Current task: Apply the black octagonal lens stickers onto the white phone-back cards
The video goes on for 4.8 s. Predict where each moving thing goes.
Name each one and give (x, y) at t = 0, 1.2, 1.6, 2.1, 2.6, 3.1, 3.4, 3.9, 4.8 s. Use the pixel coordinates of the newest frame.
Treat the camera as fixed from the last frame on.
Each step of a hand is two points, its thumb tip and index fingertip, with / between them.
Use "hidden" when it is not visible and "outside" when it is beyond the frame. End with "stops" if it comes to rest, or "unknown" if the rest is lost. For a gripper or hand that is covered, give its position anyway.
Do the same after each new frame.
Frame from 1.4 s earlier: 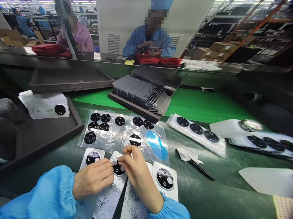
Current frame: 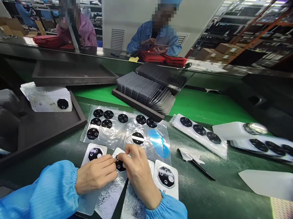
tiny dark lens ring sticker: (117, 158) (139, 149) hidden hidden hidden hidden hidden hidden hidden
left hand: (115, 171)/(114, 173) (114, 169)/(115, 173) (107, 158)/(111, 162) (104, 155)/(108, 158) (101, 149)/(105, 149) (93, 141)/(94, 141) (88, 138)/(90, 139) (91, 146)/(94, 146) (113, 178)/(115, 181)
right hand: (126, 155)/(119, 158) (140, 147)/(141, 149) (154, 148)/(147, 162) (148, 145)/(149, 149) (156, 145)/(148, 155) (158, 141)/(149, 142) (151, 143)/(153, 146) (156, 141)/(150, 135) (148, 143)/(147, 141)

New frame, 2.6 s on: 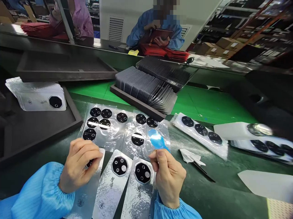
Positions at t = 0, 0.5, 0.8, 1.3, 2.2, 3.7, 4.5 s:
left hand: (98, 154)/(102, 155) (88, 146)/(90, 147) (83, 143)/(85, 144) (87, 151)/(90, 152) (111, 185)/(113, 188) (113, 189)/(112, 188) (112, 189)/(112, 189)
right hand: (158, 150)/(149, 160) (162, 146)/(151, 145) (154, 148)/(154, 150) (159, 146)/(152, 138) (150, 148)/(149, 145) (120, 166)/(116, 170) (121, 166)/(116, 170)

